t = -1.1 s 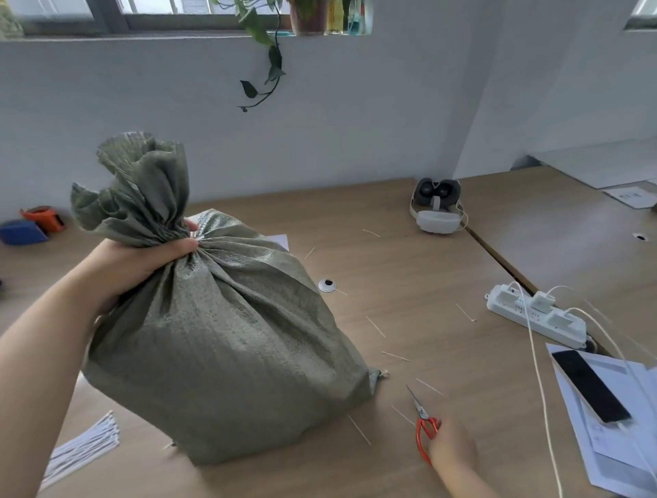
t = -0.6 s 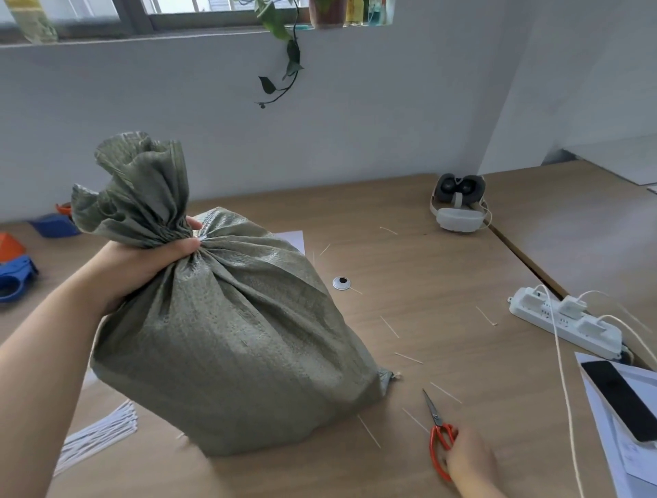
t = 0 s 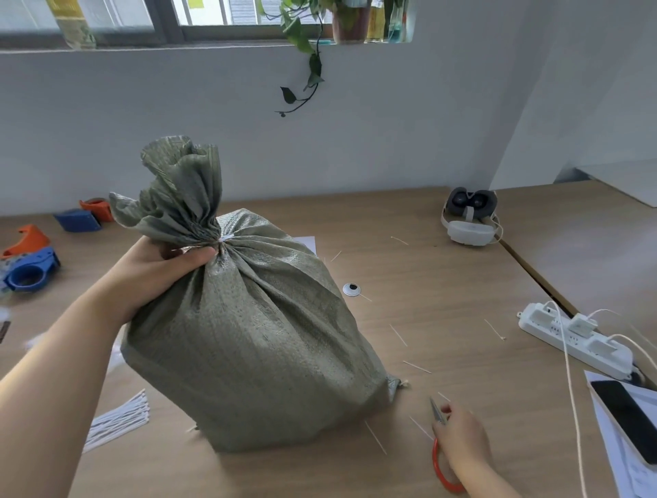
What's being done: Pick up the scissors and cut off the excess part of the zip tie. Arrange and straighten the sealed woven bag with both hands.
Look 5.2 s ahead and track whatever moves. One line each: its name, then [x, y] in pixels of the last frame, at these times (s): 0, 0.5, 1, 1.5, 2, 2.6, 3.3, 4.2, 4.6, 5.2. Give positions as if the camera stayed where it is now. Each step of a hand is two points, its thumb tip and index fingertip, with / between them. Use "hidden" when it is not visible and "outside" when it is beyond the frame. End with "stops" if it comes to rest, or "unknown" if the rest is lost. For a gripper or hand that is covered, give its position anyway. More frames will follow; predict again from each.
gray-green woven bag: [251, 323] [231, 330] [241, 332] [252, 323] [272, 279] [240, 195] [234, 156] [244, 196] stops
left hand: [210, 251]/[219, 240] [161, 270]/[171, 249] [139, 314]/[169, 302] [170, 324]/[196, 318] [186, 275]/[224, 277] [151, 179]/[187, 198] [173, 151]/[200, 153] [194, 200]/[210, 201] [186, 202]/[204, 204] [182, 208]/[195, 211]
right hand: [436, 425]/[436, 417] [351, 329]/[353, 305] [329, 309]/[336, 283] [310, 310]/[309, 296] [332, 286]/[328, 265] [294, 203]/[293, 182] [270, 153]/[281, 144] [270, 184]/[281, 184] [274, 185]/[285, 183] [277, 199]/[289, 197]

